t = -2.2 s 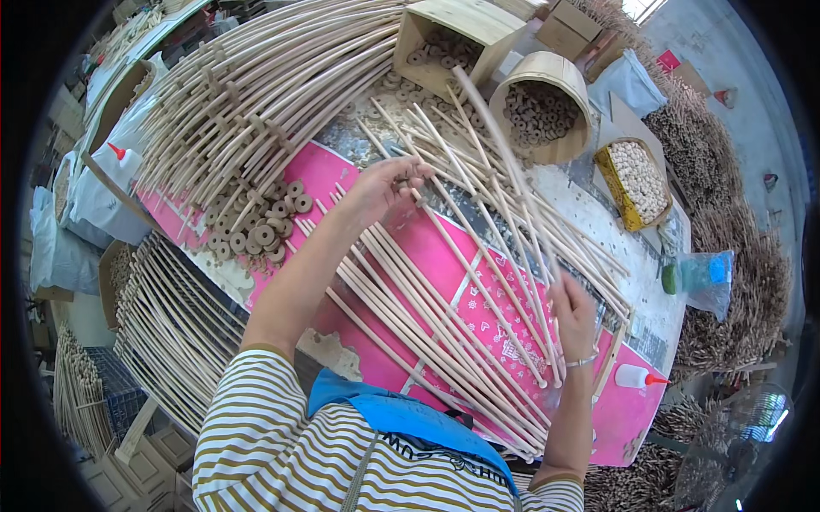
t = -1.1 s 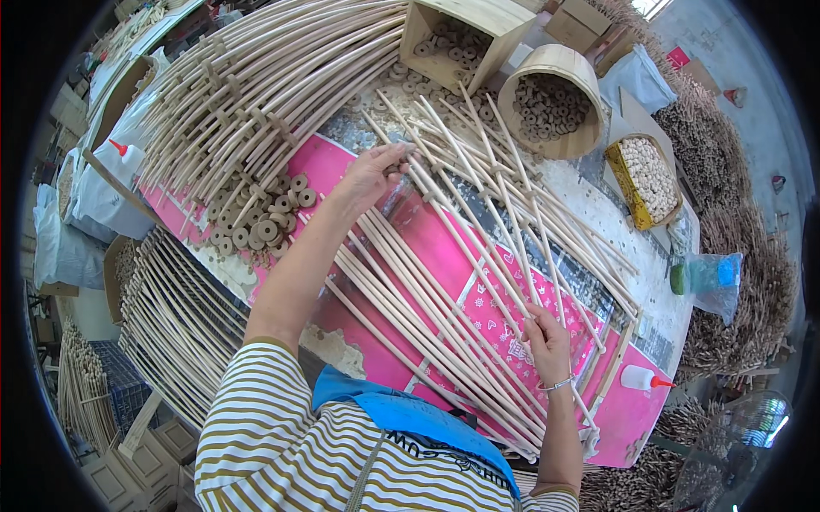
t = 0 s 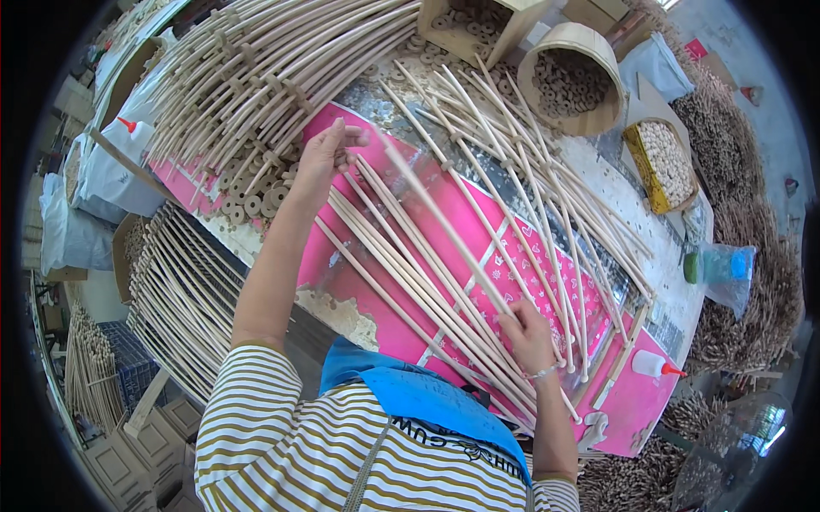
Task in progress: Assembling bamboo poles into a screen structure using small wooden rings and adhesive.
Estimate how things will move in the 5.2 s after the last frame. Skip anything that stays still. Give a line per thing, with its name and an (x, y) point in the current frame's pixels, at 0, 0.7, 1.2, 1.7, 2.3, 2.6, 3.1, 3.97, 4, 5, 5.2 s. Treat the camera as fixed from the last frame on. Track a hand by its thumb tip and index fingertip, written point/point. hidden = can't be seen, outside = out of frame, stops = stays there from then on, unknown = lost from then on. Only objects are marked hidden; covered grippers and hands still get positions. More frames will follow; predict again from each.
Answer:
bundle of bamboo poles: (420, 282) (420, 282) (420, 282) (420, 282) (420, 282) (420, 282) (420, 282) (419, 321) (418, 320) (603, 329) (612, 320)
single bamboo pole: (480, 271) (487, 267) (490, 266) (496, 262) (530, 244) (511, 265) (523, 240) hidden hidden hidden hidden
left hand: (340, 119)/(359, 129) (357, 103)/(385, 122) (362, 104)/(393, 122) (405, 116)/(427, 142) (400, 128)/(402, 112) (400, 124)/(401, 107) (506, 207)/(483, 175) (307, 199)/(317, 181) (304, 199)/(314, 181) (512, 119)/(517, 106) (564, 118)/(562, 97)
right hand: (502, 318)/(508, 316) (526, 326)/(524, 322) (533, 327)/(530, 323) (527, 309)/(525, 307) (554, 302)/(556, 286) (537, 312)/(536, 298) (534, 259)/(534, 247) (449, 363)/(476, 343) (448, 363)/(473, 343) (539, 390)/(540, 383) (539, 392)/(534, 388)

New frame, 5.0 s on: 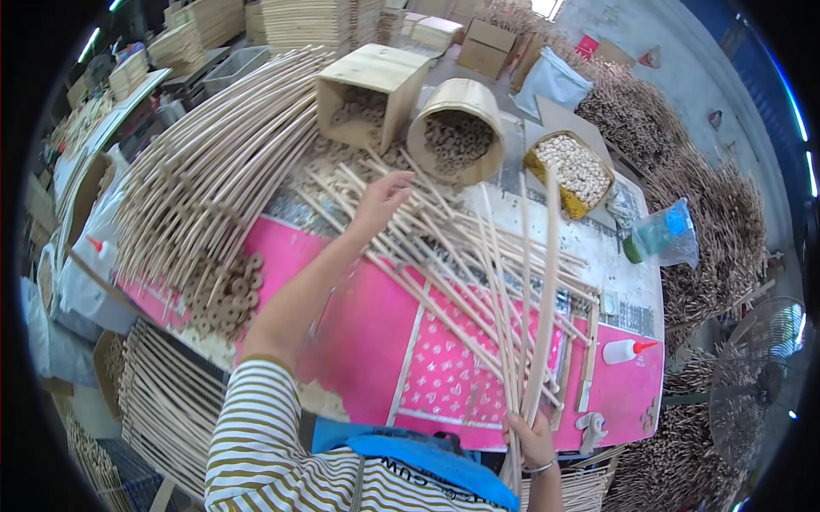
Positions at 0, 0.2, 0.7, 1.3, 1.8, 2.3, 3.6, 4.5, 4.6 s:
bundle of bamboo poles: (527, 339) (545, 330) (542, 325) (544, 319) (546, 301) (476, 272) (403, 248) (413, 203) (414, 207)
handful of small wooden rings: hidden hidden hidden hidden (447, 147) (377, 197) (324, 237) stops
left hand: (409, 191)/(412, 177) (461, 171)/(456, 152) (484, 158)/(485, 142) (472, 152)/(477, 140) (439, 125)/(453, 130) (382, 174)/(390, 171) (325, 213)/(336, 206) (324, 216)/(334, 209) (321, 215)/(330, 207)
right hand: (510, 414)/(510, 408) (512, 416)/(508, 415) (502, 424)/(504, 413) (510, 416)/(513, 407) (518, 409)/(526, 396) (495, 388)/(497, 375) (469, 358)/(468, 345) (510, 305)/(507, 286) (504, 321)/(500, 303)

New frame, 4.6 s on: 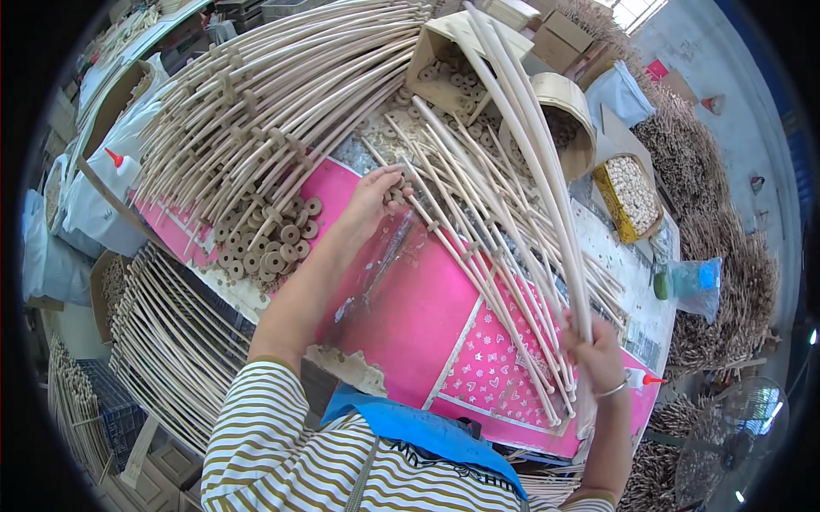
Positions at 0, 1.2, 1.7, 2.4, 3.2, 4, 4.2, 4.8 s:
bundle of bamboo poles: (559, 218) (542, 227) (573, 212) (504, 280) (522, 254) (518, 273) (529, 255) (561, 210)
handful of small wooden rings: (398, 193) (459, 231) (390, 192) (383, 192) (410, 191) (392, 175) (393, 179) (397, 194)
left hand: (397, 172)/(406, 166) (472, 218)/(477, 197) (396, 182)/(400, 169) (384, 164)/(400, 167) (416, 163)/(429, 168) (408, 172)/(412, 154) (438, 193)/(448, 179) (402, 174)/(409, 167)
right hand: (568, 333)/(566, 314) (542, 306)/(543, 297) (584, 313)/(588, 300) (517, 373)/(516, 365) (523, 357)/(522, 345) (519, 374)/(519, 363) (524, 352)/(524, 341) (563, 302)/(568, 286)

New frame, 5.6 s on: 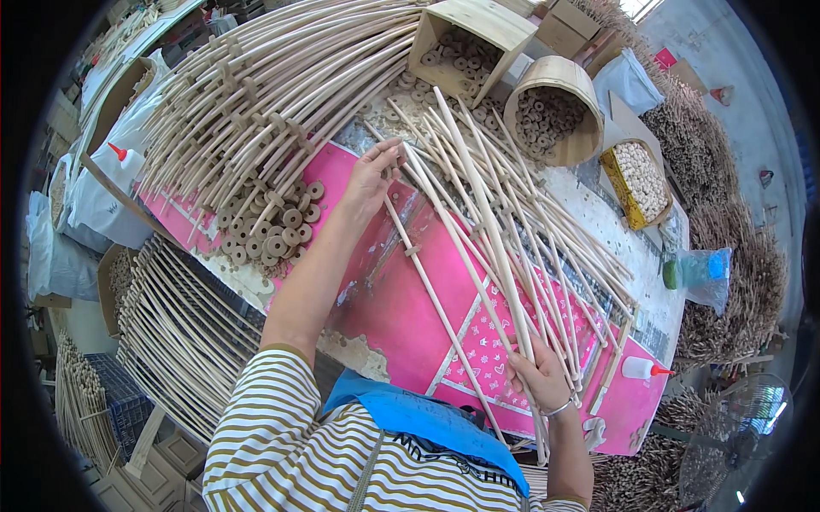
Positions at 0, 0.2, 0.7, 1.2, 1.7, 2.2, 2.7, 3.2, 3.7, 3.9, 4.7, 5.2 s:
bundle of bamboo poles: (497, 269) (495, 271) (507, 251) (569, 232) (491, 274) (480, 280) (496, 270) (571, 223) (497, 281) (497, 283) (531, 239) hidden
handful of small wooden rings: (391, 170) (390, 168) (403, 192) (413, 193) (397, 176) (397, 180) (411, 197) (424, 197) (390, 182) (392, 182) (416, 188) (400, 184)
left hand: (395, 149)/(398, 142) (394, 146)/(398, 136) (431, 170)/(435, 161) (413, 169)/(426, 169) (388, 153)/(410, 155) (398, 152)/(415, 159) (432, 169)/(439, 176) (435, 181)/(443, 173) (393, 159)/(403, 154) (395, 157)/(403, 155) (409, 162)/(417, 156) (393, 143)/(395, 127)
right hand: (512, 355)/(505, 343) (513, 354)/(506, 342) (511, 335)/(508, 323) (578, 284)/(588, 267) (516, 353)/(516, 343) (508, 361)/(504, 352) (513, 339)/(512, 331) (580, 290)/(576, 288) (528, 356)/(522, 343) (523, 359)/(517, 345) (557, 313)/(559, 289) (526, 341)/(523, 322)

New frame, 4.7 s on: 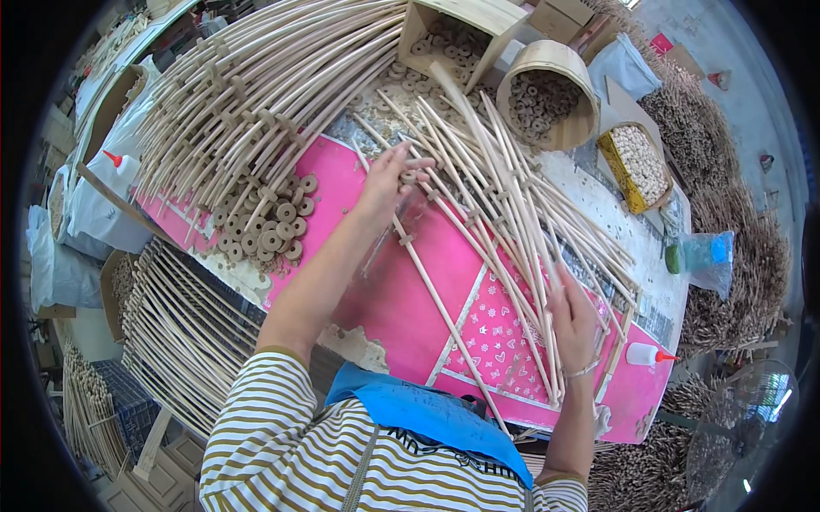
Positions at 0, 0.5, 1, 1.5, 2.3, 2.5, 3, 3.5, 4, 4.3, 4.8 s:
handful of small wooden rings: (410, 177) (393, 173) (377, 170) (384, 174) hidden hidden hidden hidden hidden hidden hidden
bamboo pole with a ring: (436, 297) (436, 297) (436, 297) (436, 297) (436, 297) (436, 297) (481, 268) hidden hidden hidden hidden
bunch of bamboo poles with rings: (506, 230) (506, 230) (506, 230) (506, 230) (510, 232) (505, 240) (494, 231) (513, 210) (507, 192) (508, 194) (527, 174)
left hand: (401, 151)/(409, 145) (384, 133)/(386, 117) (383, 142)/(386, 130) (381, 145)/(392, 139) (420, 229)/(424, 233) (422, 316)/(418, 331) (510, 285)/(508, 304) (530, 222)/(536, 241) (543, 214)/(541, 239) (518, 198)/(519, 229) (515, 174)/(513, 198)
right hand: (557, 298)/(558, 274) (526, 329)/(523, 309) (520, 333)/(517, 316) (517, 329)/(514, 313) (498, 297)/(543, 255) (553, 284)/(596, 264) (511, 289)/(538, 247) (539, 236)/(539, 199) (551, 269)/(578, 219) (580, 244)/(589, 216) (584, 438)/(594, 437)

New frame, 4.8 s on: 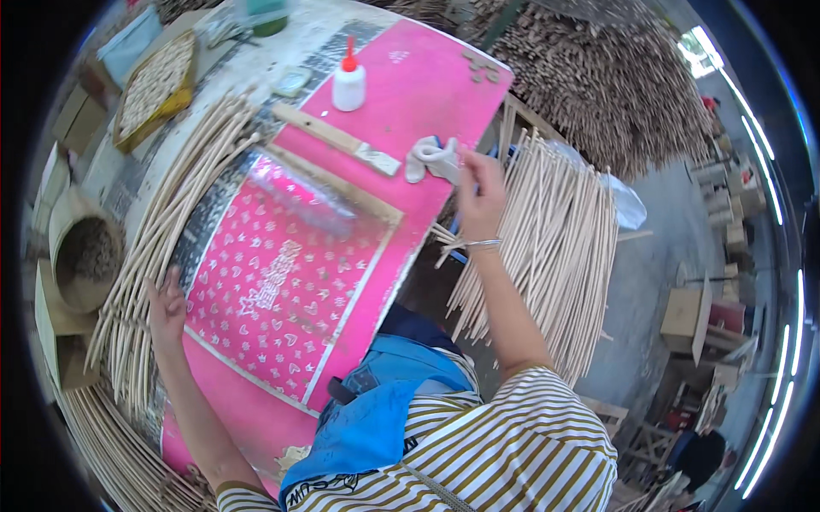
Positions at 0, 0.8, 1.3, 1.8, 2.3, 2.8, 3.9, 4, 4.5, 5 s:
bundle of bead-tipped bamboo poles: hidden (509, 239) (506, 229) (515, 235) (549, 237) (594, 240) (416, 112) (377, 135) (259, 354) (255, 370)
left hand: (147, 277)/(172, 269) (179, 267)/(187, 259) (187, 266)/(194, 256) (188, 267)/(194, 256) (190, 265)/(195, 251) (189, 265)/(195, 250) (405, 282)/(223, 162) (353, 289)/(187, 211) (259, 390)/(243, 359) (264, 396)/(226, 365)
right hand: (456, 184)/(461, 167) (493, 249)/(517, 248) (483, 242)/(503, 242) (495, 246)/(513, 247) (532, 251)/(540, 243) (572, 253)/(580, 243) (319, 228)/(315, 191) (298, 249)/(291, 211) (256, 438)/(242, 423) (301, 322)/(271, 304)

